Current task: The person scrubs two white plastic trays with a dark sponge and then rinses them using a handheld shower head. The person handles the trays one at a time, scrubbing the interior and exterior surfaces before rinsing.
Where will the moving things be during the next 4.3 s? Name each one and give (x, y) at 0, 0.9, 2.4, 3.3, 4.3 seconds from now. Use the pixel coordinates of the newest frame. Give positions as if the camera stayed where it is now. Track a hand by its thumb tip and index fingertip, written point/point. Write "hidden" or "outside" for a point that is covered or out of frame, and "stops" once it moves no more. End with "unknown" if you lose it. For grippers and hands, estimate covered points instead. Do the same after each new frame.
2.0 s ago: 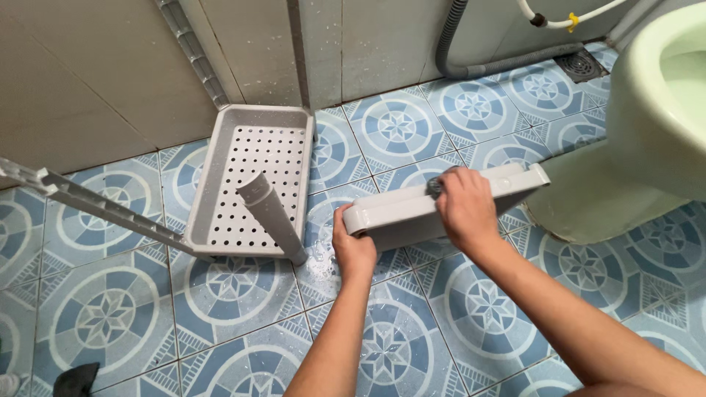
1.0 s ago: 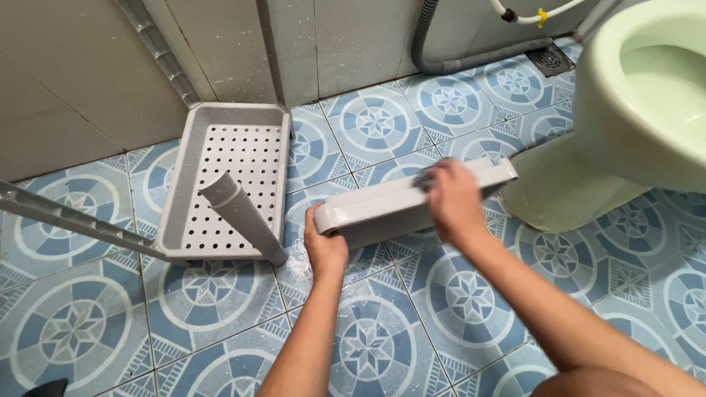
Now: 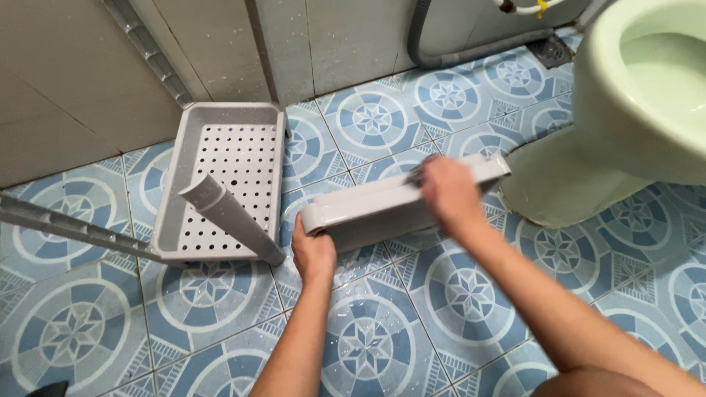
white perforated plastic tray: (403, 207) (408, 214) (415, 151) (437, 145) (407, 159)
dark scrubbing sponge: (420, 174) (525, 173) (467, 84) (342, 124) (464, 87)
left hand: (319, 225)/(310, 208) (313, 260)/(315, 252) (365, 154)/(350, 117) (359, 148)/(352, 124) (352, 167)/(341, 124)
right hand: (430, 178)/(429, 171) (497, 186)/(500, 157) (457, 93)/(452, 78) (359, 135)/(352, 105) (468, 86)/(464, 84)

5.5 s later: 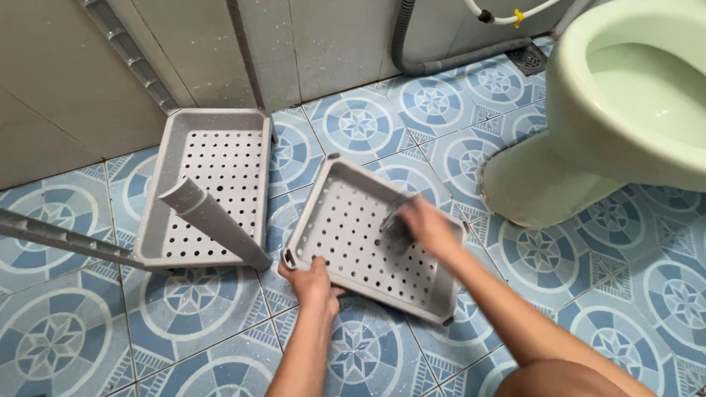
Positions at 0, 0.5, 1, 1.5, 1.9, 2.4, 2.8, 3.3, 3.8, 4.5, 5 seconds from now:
white perforated plastic tray: (375, 239) (397, 270) (387, 249) (389, 248) (416, 252) (410, 277) (418, 285) (401, 270) (404, 267) (396, 250) (389, 244)
dark scrubbing sponge: (398, 224) (359, 292) (390, 257) (429, 244) (354, 264) (429, 270) (377, 258) (423, 281) (400, 251) (376, 257) (379, 268)
left hand: (324, 260)/(289, 254) (335, 289)/(301, 277) (328, 284)/(301, 279) (319, 285)/(306, 276) (342, 289)/(329, 279) (332, 277)/(318, 280) (331, 287)/(322, 287) (322, 273)/(309, 269) (324, 285)/(320, 280) (322, 284)/(314, 268) (320, 280)/(312, 264)
right hand: (408, 211)/(413, 202) (379, 297)/(358, 277) (400, 273)/(387, 252) (439, 261)/(430, 233) (365, 275)/(352, 248) (434, 280)/(434, 269) (392, 266)/(374, 247) (429, 289)/(426, 285) (414, 258)/(397, 237) (396, 267)/(371, 247) (391, 286)/(382, 266)

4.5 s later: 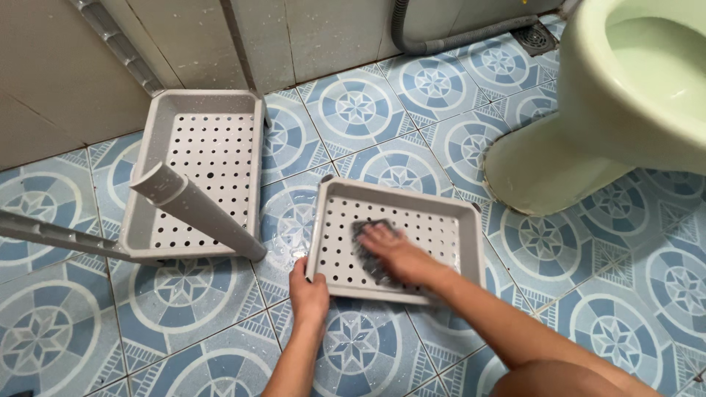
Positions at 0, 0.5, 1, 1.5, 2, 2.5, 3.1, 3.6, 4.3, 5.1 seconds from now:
white perforated plastic tray: (395, 240) (388, 234) (392, 239) (388, 237) (371, 210) (375, 200) (445, 150) stops
dark scrubbing sponge: (374, 247) (377, 259) (413, 227) (384, 265) (389, 245) (386, 211) outside outside hidden hidden
left hand: (318, 276)/(311, 259) (317, 272)/(308, 256) (327, 282)/(315, 264) (317, 274)/(307, 258) (301, 247)/(291, 236) (308, 237)/(285, 228) outside outside unknown
right hand: (395, 257)/(369, 238) (390, 277)/(380, 257) (418, 239)/(403, 211) (396, 278)/(388, 271) (409, 267)/(386, 238) (392, 214)/(385, 209) outside outside unknown

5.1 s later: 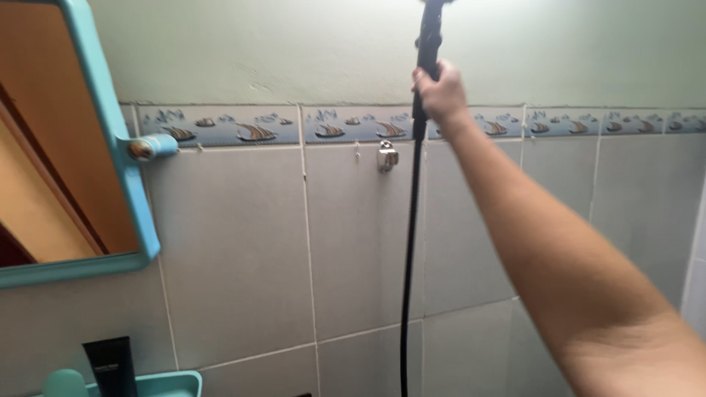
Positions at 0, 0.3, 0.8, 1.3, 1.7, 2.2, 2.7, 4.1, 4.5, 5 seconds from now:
black handheld shower head: (431, 28) (472, 106) outside outside outside outside outside outside outside outside
right hand: (412, 76)/(413, 77) (461, 172)/(465, 162) outside/(699, 385) outside outside outside outside outside outside outside

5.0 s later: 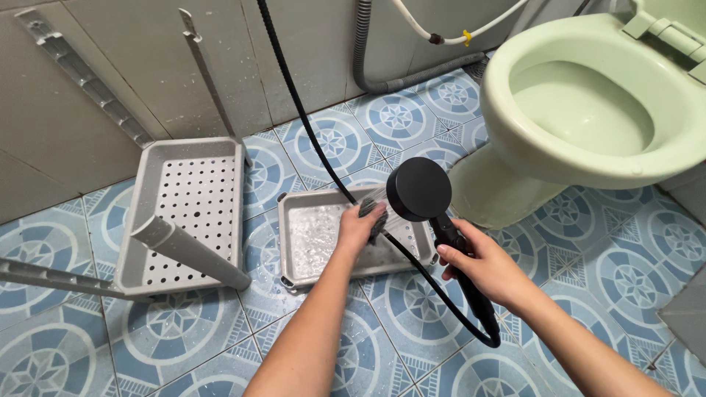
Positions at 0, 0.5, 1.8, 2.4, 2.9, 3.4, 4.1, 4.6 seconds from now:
black handheld shower head: (435, 215) (434, 216) (437, 214) (441, 214) (444, 210) (451, 212) (466, 208) (465, 209)
left hand: (383, 206)/(382, 212) (375, 201)/(380, 212) (383, 199)/(385, 199) (369, 199)/(381, 204) (385, 199)/(385, 208) (387, 201)/(385, 185) (386, 197)/(386, 201) (379, 192)/(387, 212)
right hand: (441, 249)/(438, 228) (440, 248)/(438, 224) (441, 246)/(441, 226) (445, 245)/(445, 223) (450, 242)/(450, 221) (462, 238)/(454, 221) (475, 233)/(467, 220) (472, 234)/(465, 221)

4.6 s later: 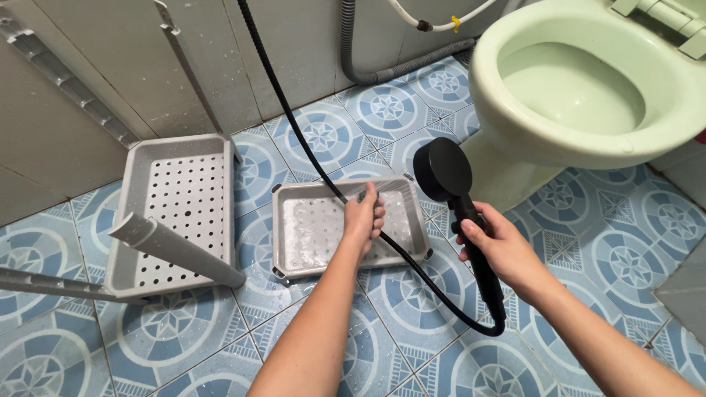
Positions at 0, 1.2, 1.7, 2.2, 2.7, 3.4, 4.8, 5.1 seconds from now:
dark scrubbing sponge: (368, 202) (258, 268) outside outside outside hidden hidden hidden
black handheld shower head: (457, 198) (448, 209) (369, 185) (375, 193) (381, 200) (390, 178) (337, 162) (357, 159)
left hand: (371, 184)/(379, 204) (270, 278)/(279, 253) (60, 389)/(53, 363) outside outside (348, 181)/(351, 191) (332, 189)/(325, 179) (360, 197)/(347, 166)
right hand: (464, 223)/(458, 210) (455, 234)/(448, 220) (352, 273)/(346, 266) outside (388, 231)/(384, 223) (396, 202)/(394, 192) (377, 136)/(346, 142) (399, 134)/(366, 145)

